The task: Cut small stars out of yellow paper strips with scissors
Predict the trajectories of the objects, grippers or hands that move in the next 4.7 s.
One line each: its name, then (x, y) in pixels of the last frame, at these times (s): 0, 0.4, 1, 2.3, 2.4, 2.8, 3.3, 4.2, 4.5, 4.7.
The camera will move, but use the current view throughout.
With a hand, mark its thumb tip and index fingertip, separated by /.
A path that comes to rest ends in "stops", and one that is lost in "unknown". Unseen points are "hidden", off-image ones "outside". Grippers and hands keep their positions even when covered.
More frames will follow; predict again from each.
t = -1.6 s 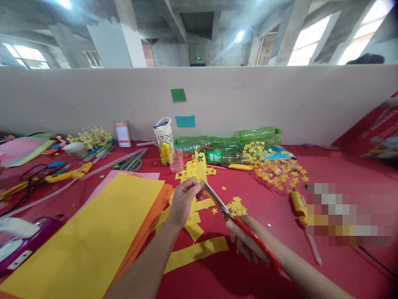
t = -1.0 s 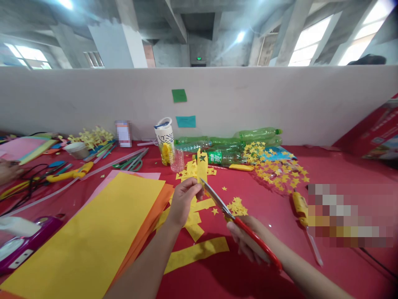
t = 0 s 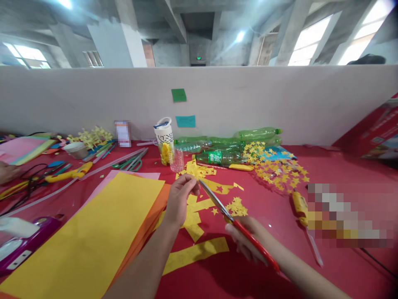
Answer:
red-handled scissors: (235, 223) (234, 222) (236, 222) (235, 222) (235, 222) (236, 222) (236, 222) (247, 206) (257, 201) (251, 203)
yellow paper strip with star cutouts: (211, 185) (211, 187) (210, 191) (212, 178) (212, 178) (211, 178) (209, 178) (206, 196) (225, 217) (243, 235)
left hand: (195, 181)/(197, 183) (196, 182)/(198, 187) (197, 182)/(198, 188) (200, 184)/(200, 194) (200, 185)/(200, 195) (200, 185)/(200, 195) (200, 185)/(202, 194) (201, 188)/(202, 197) (219, 210)/(219, 218) (221, 208)/(221, 217)
right hand: (223, 225)/(238, 241) (225, 225)/(240, 244) (226, 224)/(240, 242) (225, 224)/(237, 242) (224, 224)/(237, 243) (226, 223)/(236, 243) (226, 223)/(235, 244) (232, 211)/(240, 220) (236, 210)/(242, 211) (235, 215)/(239, 216)

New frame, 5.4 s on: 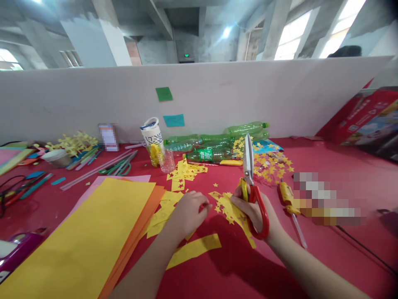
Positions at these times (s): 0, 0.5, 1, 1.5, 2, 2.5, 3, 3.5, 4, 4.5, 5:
red-handled scissors: (252, 189) (242, 195) (225, 211) (226, 215) stops
yellow paper strip with star cutouts: (235, 214) (226, 218) (187, 178) (186, 178) (187, 177) (186, 178) (186, 179) (186, 181) (186, 180) (186, 180) (185, 174)
left hand: (210, 207)/(211, 211) (220, 215)/(220, 224) (191, 184)/(194, 191) (188, 182)/(190, 186) (188, 183)/(189, 188) (187, 184)/(183, 191) (187, 184)/(185, 189) (189, 184)/(190, 189) (191, 185)/(191, 190) (190, 185)/(189, 191) (185, 181)/(184, 186)
right hand: (232, 198)/(237, 199) (225, 207)/(232, 208) (217, 222)/(230, 225) (216, 221)/(227, 232) (217, 215)/(227, 232) (217, 217)/(229, 234) (217, 218)/(229, 234) (215, 220)/(224, 235) (215, 217)/(225, 235) (214, 216)/(227, 234) (212, 218)/(226, 234)

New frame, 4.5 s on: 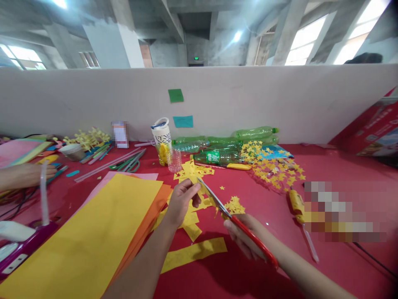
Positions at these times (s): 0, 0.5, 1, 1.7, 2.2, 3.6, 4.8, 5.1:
left hand: (200, 185)/(198, 192) (194, 182)/(194, 186) (195, 182)/(195, 187) (196, 181)/(201, 192) (194, 181)/(196, 191) (195, 183)/(196, 193) (203, 186)/(204, 202) (205, 188)/(204, 198)

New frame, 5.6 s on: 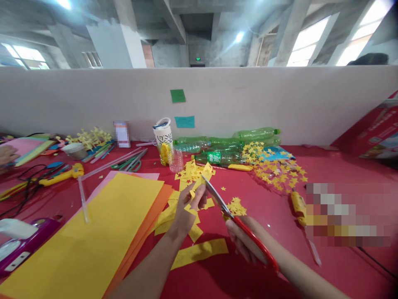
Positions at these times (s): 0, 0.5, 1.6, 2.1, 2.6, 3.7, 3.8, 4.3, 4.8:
yellow paper strip with star cutouts: (200, 181) (198, 177) (197, 181) (197, 182) (200, 179) (194, 175) stops
left hand: (205, 188)/(206, 200) (195, 182)/(200, 188) (195, 184)/(195, 191) (195, 184)/(194, 193) (199, 182)/(202, 192) (196, 183)/(196, 191) stops

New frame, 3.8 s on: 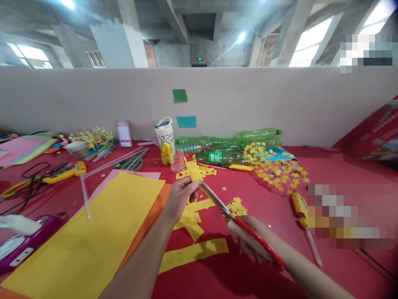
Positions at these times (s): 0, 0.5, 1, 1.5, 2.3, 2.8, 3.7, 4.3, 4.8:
yellow paper strip with star cutouts: (195, 174) (195, 174) (195, 175) (201, 181) (200, 180) (196, 174) (199, 174) stops
left hand: (198, 183)/(197, 191) (197, 184)/(196, 192) (197, 183)/(197, 192) (201, 185)/(205, 195) (201, 185)/(206, 194) (197, 182)/(198, 192) (200, 183)/(200, 191) stops

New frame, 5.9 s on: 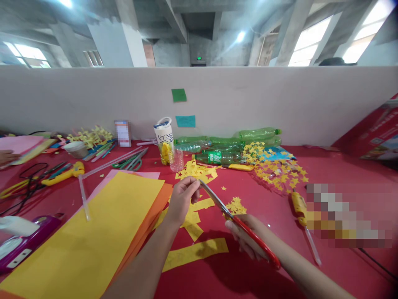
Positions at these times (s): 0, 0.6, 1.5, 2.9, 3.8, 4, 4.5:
yellow paper strip with star cutouts: (200, 177) (200, 175) (199, 179) (205, 183) stops
left hand: (200, 182)/(200, 191) (200, 184)/(199, 192) (202, 186)/(200, 195) (195, 179)/(196, 183) (196, 181)/(197, 188) stops

